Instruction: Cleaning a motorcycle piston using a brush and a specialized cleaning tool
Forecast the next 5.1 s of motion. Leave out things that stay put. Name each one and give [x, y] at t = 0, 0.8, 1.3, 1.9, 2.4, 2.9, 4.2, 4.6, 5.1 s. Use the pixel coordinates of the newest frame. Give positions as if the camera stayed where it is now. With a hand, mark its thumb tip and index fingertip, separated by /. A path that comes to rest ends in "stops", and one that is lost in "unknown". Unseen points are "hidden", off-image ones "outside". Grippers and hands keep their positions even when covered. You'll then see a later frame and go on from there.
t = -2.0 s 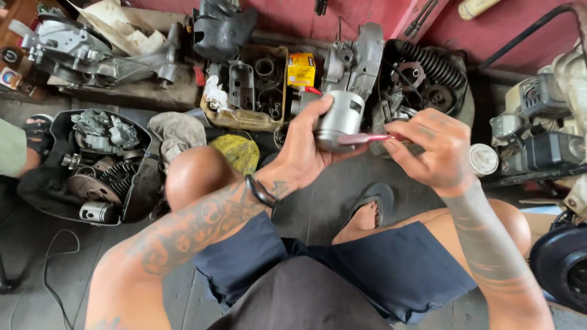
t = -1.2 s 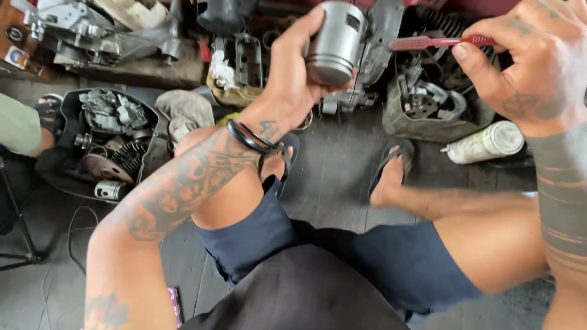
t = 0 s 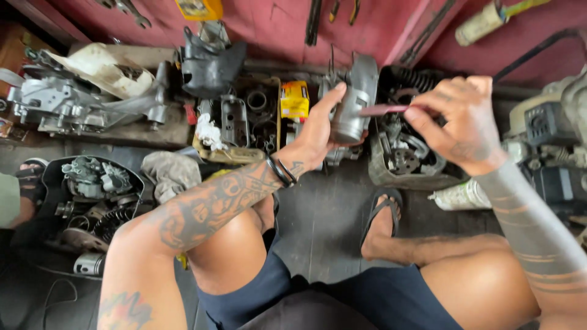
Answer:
silver motorcycle piston: [349, 116] [343, 124] [342, 120] [343, 119] [342, 121] [344, 119] [339, 119] [349, 123] [357, 127]
red-handled wire brush: [402, 109] [385, 113] [388, 113] [389, 112] [387, 116] [369, 133] [390, 115] [375, 136] [397, 121]
left hand: [340, 88]/[360, 101] [331, 97]/[353, 113] [328, 94]/[352, 105] [328, 93]/[351, 107] [327, 94]/[351, 106] [331, 96]/[353, 107] [323, 91]/[346, 106] [338, 92]/[353, 104] [348, 103]/[367, 111]
right hand: [409, 113]/[413, 112] [391, 118]/[391, 107] [393, 117]/[389, 107] [394, 116]/[393, 106] [390, 119]/[391, 110] [380, 133]/[378, 119] [393, 113]/[397, 113] [379, 135]/[388, 129] [401, 116]/[410, 111]

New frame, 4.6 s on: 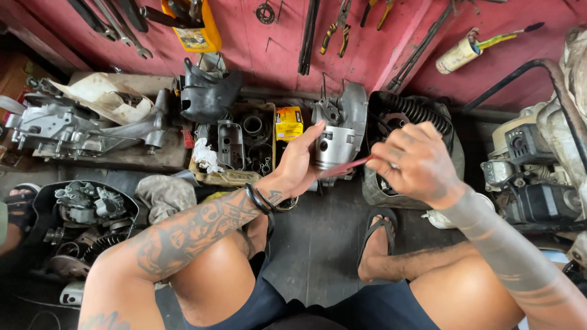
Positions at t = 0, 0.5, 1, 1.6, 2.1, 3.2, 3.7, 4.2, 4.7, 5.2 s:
silver motorcycle piston: [336, 148] [342, 154] [338, 157] [343, 162] [342, 169] [348, 174] [328, 148] [342, 159] [341, 148] [332, 138]
red-handled wire brush: [361, 162] [381, 147] [384, 140] [383, 155] [386, 147] [381, 156] [402, 141] [409, 139] [378, 174] [397, 147]
left hand: [323, 119]/[339, 130] [332, 130]/[352, 138] [331, 129]/[347, 143] [335, 137]/[353, 134] [344, 146]/[358, 141] [341, 145]/[364, 137] [310, 126]/[336, 115] [330, 149]/[349, 124] [327, 130]/[348, 124] [312, 118]/[341, 124]
right hand: [364, 161]/[374, 155] [385, 143]/[393, 137] [390, 140]/[392, 132] [389, 157]/[385, 145] [390, 148]/[391, 137] [381, 156]/[382, 146] [409, 146]/[404, 137] [416, 145]/[412, 136] [387, 172]/[387, 161] [401, 149]/[407, 137]

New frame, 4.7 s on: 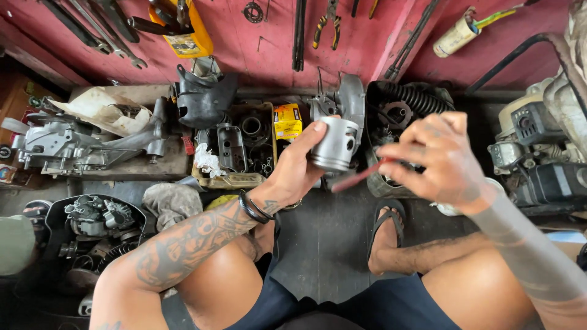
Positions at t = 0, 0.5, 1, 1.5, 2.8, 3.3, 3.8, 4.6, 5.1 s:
silver motorcycle piston: [335, 144] [326, 134] [326, 137] [332, 149] [358, 171] [358, 171] [357, 171] [359, 171] [357, 176]
red-handled wire brush: [374, 169] [392, 140] [381, 133] [441, 92] [402, 130] [402, 130] [398, 131] [401, 130] [406, 150]
left hand: [320, 126]/[342, 119] [305, 115]/[334, 119] [304, 118]/[326, 120] [320, 136]/[337, 139] [341, 187]/[358, 137] [346, 192]/[361, 138] [352, 190]/[362, 140] [339, 182]/[362, 141] [336, 191]/[367, 147]
right hand: [383, 166]/[382, 154] [396, 142]/[401, 129] [390, 136]/[396, 127] [436, 112]/[413, 117] [388, 159]/[382, 166] [389, 159]/[382, 164] [388, 159]/[383, 163] [390, 157]/[386, 165] [383, 167]/[386, 180]

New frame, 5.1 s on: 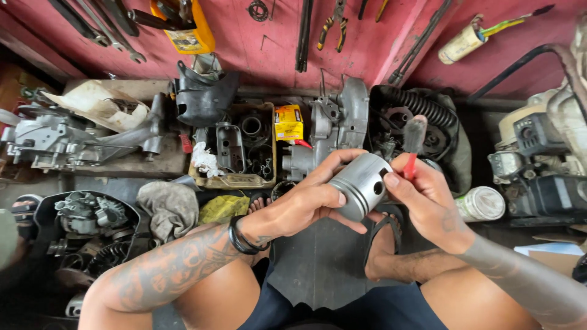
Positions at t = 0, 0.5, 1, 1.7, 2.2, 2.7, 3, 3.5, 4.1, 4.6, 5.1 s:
silver motorcycle piston: [360, 186] [362, 186] [366, 177] [358, 189] [361, 193] [355, 191] [356, 199] [354, 198] [355, 201] [356, 201] [356, 207]
red-handled wire brush: [411, 160] [409, 151] [405, 150] [441, 114] [419, 167] [403, 155] [399, 160] [396, 187] [393, 187] [396, 178] [400, 177]
left hand: [338, 203]/[370, 156] [337, 197]/[371, 159] [371, 220]/[370, 136] [353, 209]/[367, 159] [353, 207]/[376, 166] [352, 209]/[370, 168] [359, 219]/[369, 176] [355, 226]/[369, 178] [358, 228]/[371, 184] [356, 227]/[371, 182] [355, 234]/[371, 187]
right hand: [387, 177]/[389, 191] [389, 171]/[392, 188] [396, 156]/[394, 167] [437, 131]/[421, 120] [418, 127]/[422, 165] [410, 123]/[419, 153] [402, 128]/[412, 155] [381, 163]/[402, 177] [382, 161]/[405, 182] [383, 151]/[408, 170] [396, 148]/[421, 171]

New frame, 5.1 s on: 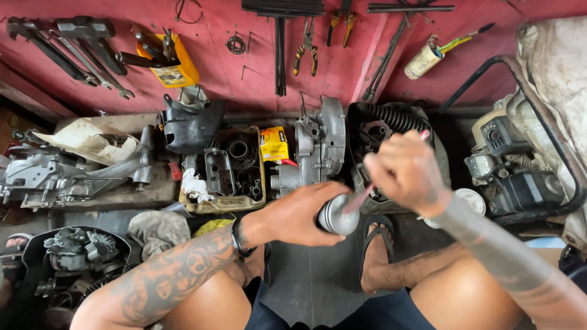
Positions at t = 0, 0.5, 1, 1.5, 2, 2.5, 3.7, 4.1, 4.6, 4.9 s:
silver motorcycle piston: [338, 215] [338, 212] [338, 213] [340, 214] [334, 200] [336, 204] [335, 197] stops
red-handled wire brush: [374, 183] [379, 180] [382, 195] [375, 200] [370, 189] [380, 180] [382, 176] [376, 192] [376, 178] [379, 178]
left hand: [338, 240]/[350, 195] [340, 239]/[352, 192] [338, 239]/[352, 192] [337, 238]/[353, 193] [336, 225]/[344, 181] [336, 230]/[347, 183] [340, 226]/[345, 180] [341, 226]/[345, 178] [340, 227]/[343, 181] [340, 228]/[344, 183]
right hand: [367, 157]/[392, 177] [375, 151]/[400, 174] [372, 165]/[403, 186] [363, 174]/[390, 189] [368, 161]/[399, 193] [353, 194]/[389, 186] [359, 184]/[393, 189] [347, 208]/[388, 195] [354, 189]/[391, 186] [357, 188]/[393, 187]

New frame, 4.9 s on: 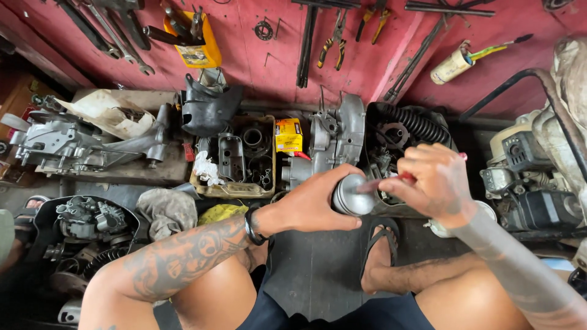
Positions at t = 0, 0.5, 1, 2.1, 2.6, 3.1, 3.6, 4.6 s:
red-handled wire brush: [402, 178] [402, 188] [400, 193] [405, 178] [398, 192] [400, 191] [405, 177] [402, 197]
right hand: [379, 186]/[414, 189] [375, 200]/[415, 195] [373, 204]/[412, 199] [382, 181]/[423, 185] [367, 205]/[407, 195] [373, 202]/[412, 196] [380, 185]/[417, 188] [373, 208]/[413, 202]

